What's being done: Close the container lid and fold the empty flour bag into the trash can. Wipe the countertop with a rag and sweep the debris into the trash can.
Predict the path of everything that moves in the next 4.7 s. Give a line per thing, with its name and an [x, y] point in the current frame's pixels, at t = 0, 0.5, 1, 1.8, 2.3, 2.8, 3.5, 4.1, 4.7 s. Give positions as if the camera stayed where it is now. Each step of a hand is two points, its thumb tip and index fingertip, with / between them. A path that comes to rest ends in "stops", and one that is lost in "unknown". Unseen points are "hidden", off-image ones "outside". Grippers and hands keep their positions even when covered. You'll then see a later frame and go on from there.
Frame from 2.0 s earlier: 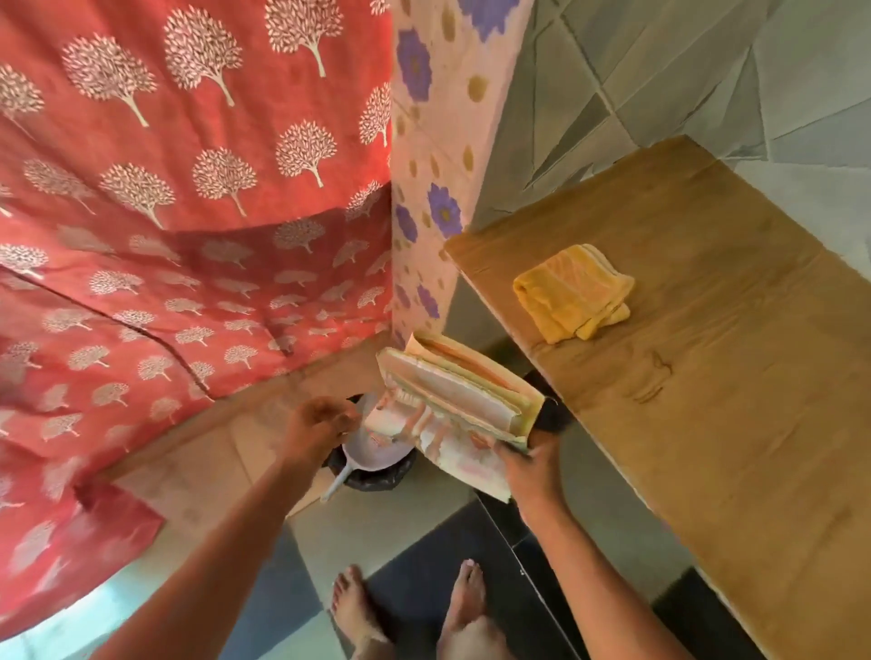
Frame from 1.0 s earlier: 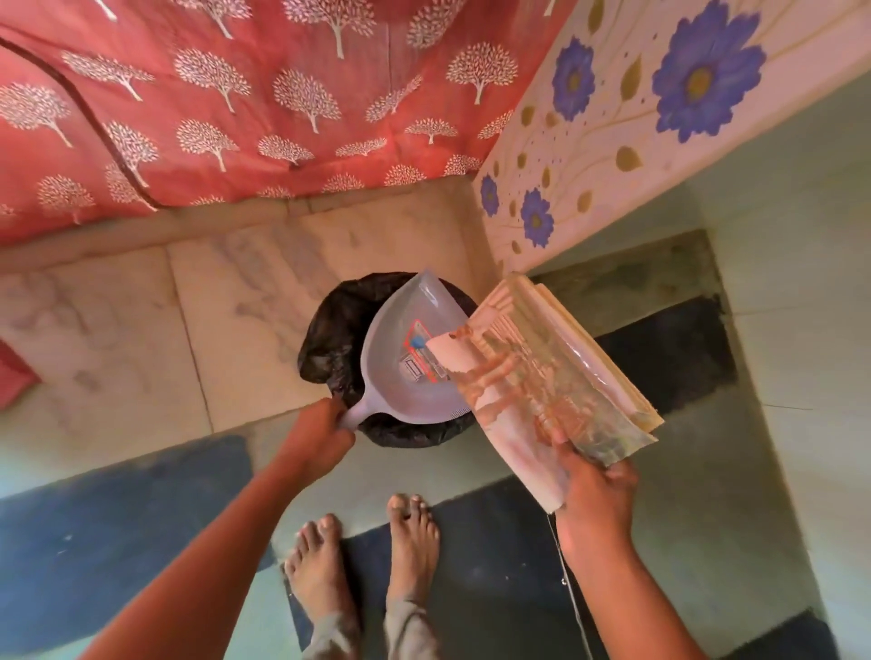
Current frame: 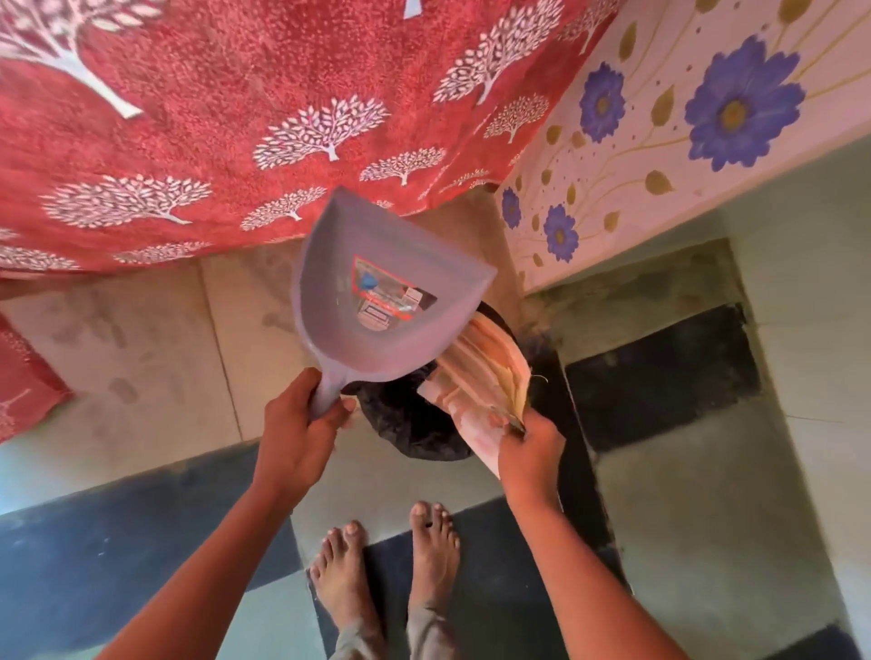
folded empty flour bag: [482, 381] [444, 406] hidden hidden hidden [393, 332] stops
lavender plastic dustpan: [381, 293] [398, 310] [470, 336] hidden hidden hidden hidden hidden hidden
left hand: [345, 401]/[332, 406] [356, 398]/[342, 408] [402, 448]/[390, 462] unknown
right hand: [512, 429]/[501, 409] [449, 392]/[456, 386] [548, 456]/[544, 437] unknown

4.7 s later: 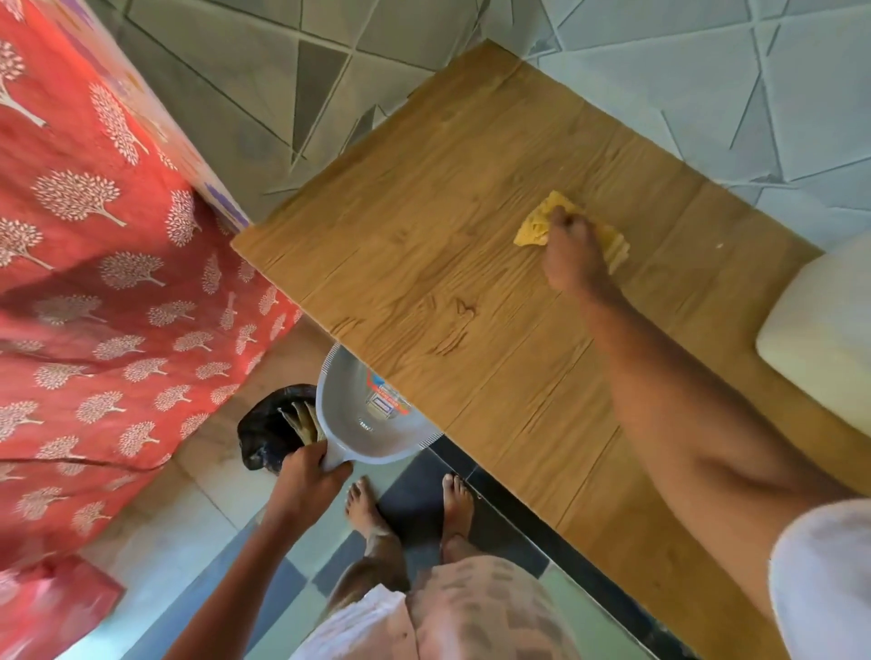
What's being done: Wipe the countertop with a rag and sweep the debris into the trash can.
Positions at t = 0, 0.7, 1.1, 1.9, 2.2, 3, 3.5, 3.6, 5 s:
lavender plastic dustpan: [374, 408] [395, 420] [405, 425] [414, 436] [416, 442] [440, 454] [438, 453] [436, 454] [463, 485]
yellow rag: [565, 229] [628, 210] [462, 351] [470, 376] [455, 394] [609, 270] [701, 260] [641, 294] [606, 388]
left hand: [345, 468]/[331, 476] [376, 478]/[361, 484] [386, 483]/[380, 491] [394, 497]/[382, 505] [390, 508]/[377, 521] [428, 516]/[422, 530] [429, 516]/[425, 528] [428, 518]/[422, 532] [438, 553]/[427, 576]
right hand: [560, 242]/[568, 212] [633, 215]/[638, 207] [460, 389]/[442, 352] [468, 403]/[450, 377] [495, 409]/[468, 372] [637, 292]/[623, 263] [687, 271]/[679, 252] [628, 314]/[614, 292] [639, 399]/[617, 365]

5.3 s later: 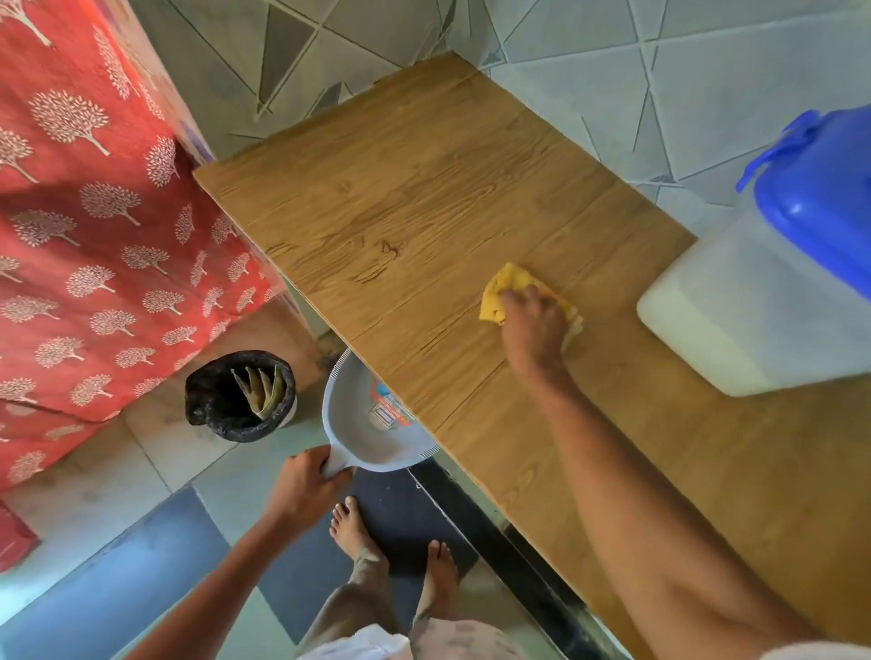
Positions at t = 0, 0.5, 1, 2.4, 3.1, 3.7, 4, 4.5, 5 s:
lavender plastic dustpan: [378, 411] [374, 417] [383, 444] [419, 470] [477, 525] [492, 548] [481, 534] [539, 598] [558, 617]
yellow rag: [524, 298] [483, 270] [385, 398] [450, 506] [538, 470] [639, 466] [523, 595] [711, 483] [736, 559]
left hand: [345, 475]/[333, 481] [349, 480]/[339, 489] [360, 494]/[348, 497] [422, 561]/[418, 582] [443, 601]/[440, 623] [450, 616]/[443, 637] [476, 627]/[471, 638] outside outside
right hand: [513, 322]/[511, 309] [510, 277]/[501, 261] [408, 406]/[394, 382] [482, 526]/[450, 505] [534, 525]/[517, 506] [632, 503]/[619, 468] [552, 617]/[521, 590] [708, 516]/[696, 492] [787, 580]/[755, 532]

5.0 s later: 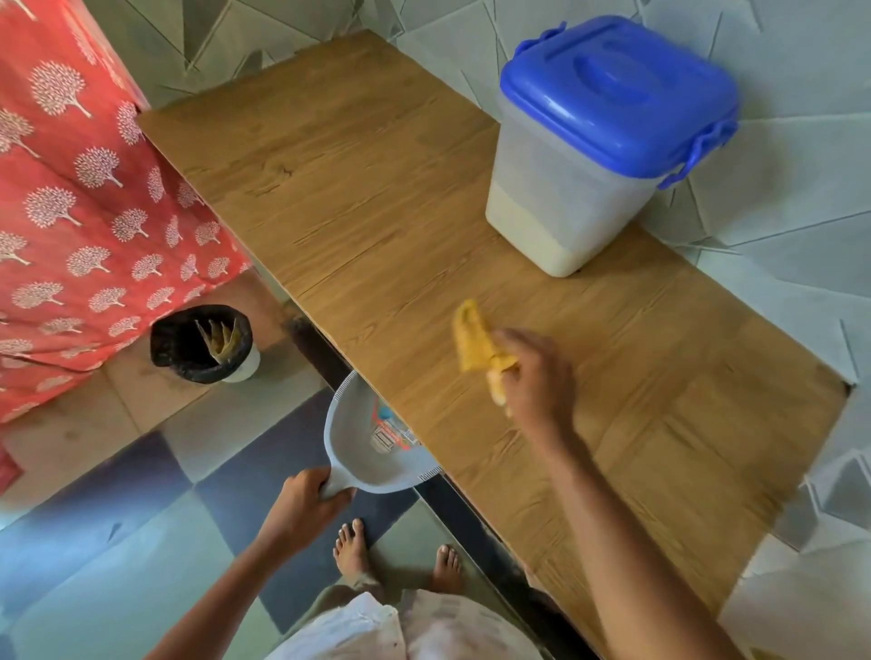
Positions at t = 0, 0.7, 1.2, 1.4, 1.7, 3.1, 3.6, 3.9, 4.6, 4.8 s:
lavender plastic dustpan: [380, 434] [395, 454] [396, 458] [401, 464] [407, 466] [363, 473] [220, 375] [152, 330] [147, 302] [146, 309]
yellow rag: [480, 348] [547, 330] [516, 363] [472, 442] [626, 414] [365, 443] [222, 333] [168, 283] [206, 308] [209, 313]
left hand: [347, 493]/[338, 501] [368, 512]/[363, 514] [371, 522]/[359, 527] [373, 532]/[361, 538] [380, 534]/[367, 545] [352, 518]/[338, 535] [187, 442]/[166, 460] [129, 385]/[121, 391] [143, 342]/[131, 322] [142, 343]/[134, 329]
right hand: [512, 357]/[499, 330] [564, 345]/[560, 324] [513, 391]/[497, 372] [512, 452]/[488, 423] [599, 441]/[605, 415] [391, 468]/[364, 435] [244, 339]/[222, 309] [182, 285]/[168, 259] [208, 304]/[212, 291] [212, 309]/[214, 297]

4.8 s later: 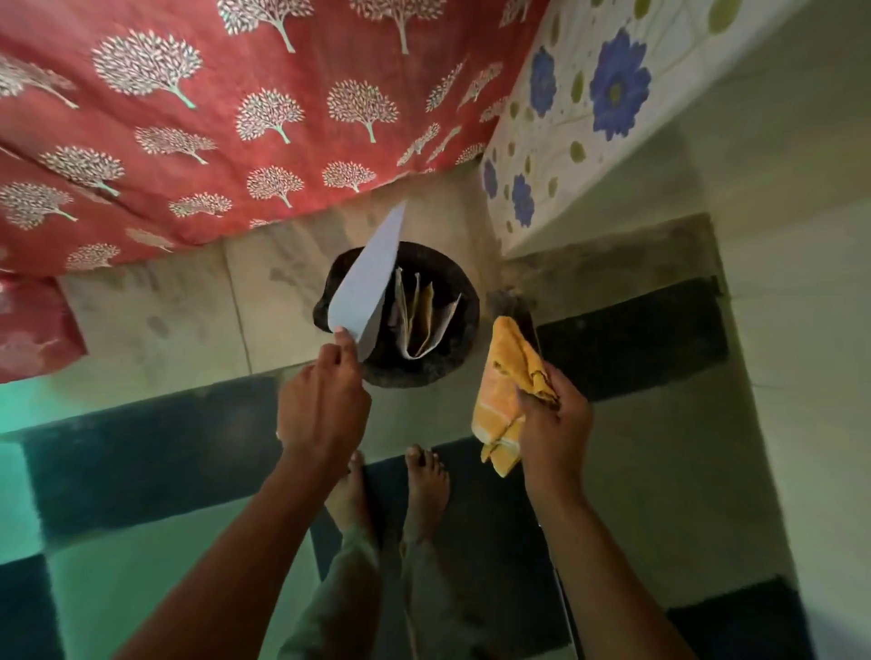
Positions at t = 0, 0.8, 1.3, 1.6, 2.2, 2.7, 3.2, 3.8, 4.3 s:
lavender plastic dustpan: [367, 283] [410, 294] [415, 311] [417, 310] [425, 289] stops
yellow rag: [509, 392] [486, 368] [479, 365] [476, 359] [464, 361] hidden hidden hidden hidden
left hand: [347, 382]/[336, 331] [385, 357]/[384, 354] [372, 359]/[360, 351] [371, 352]/[356, 344] [421, 324]/[457, 354] unknown
right hand: [519, 389]/[529, 354] [495, 363]/[495, 335] [487, 360]/[484, 335] [484, 358]/[482, 336] [492, 402]/[491, 352] unknown

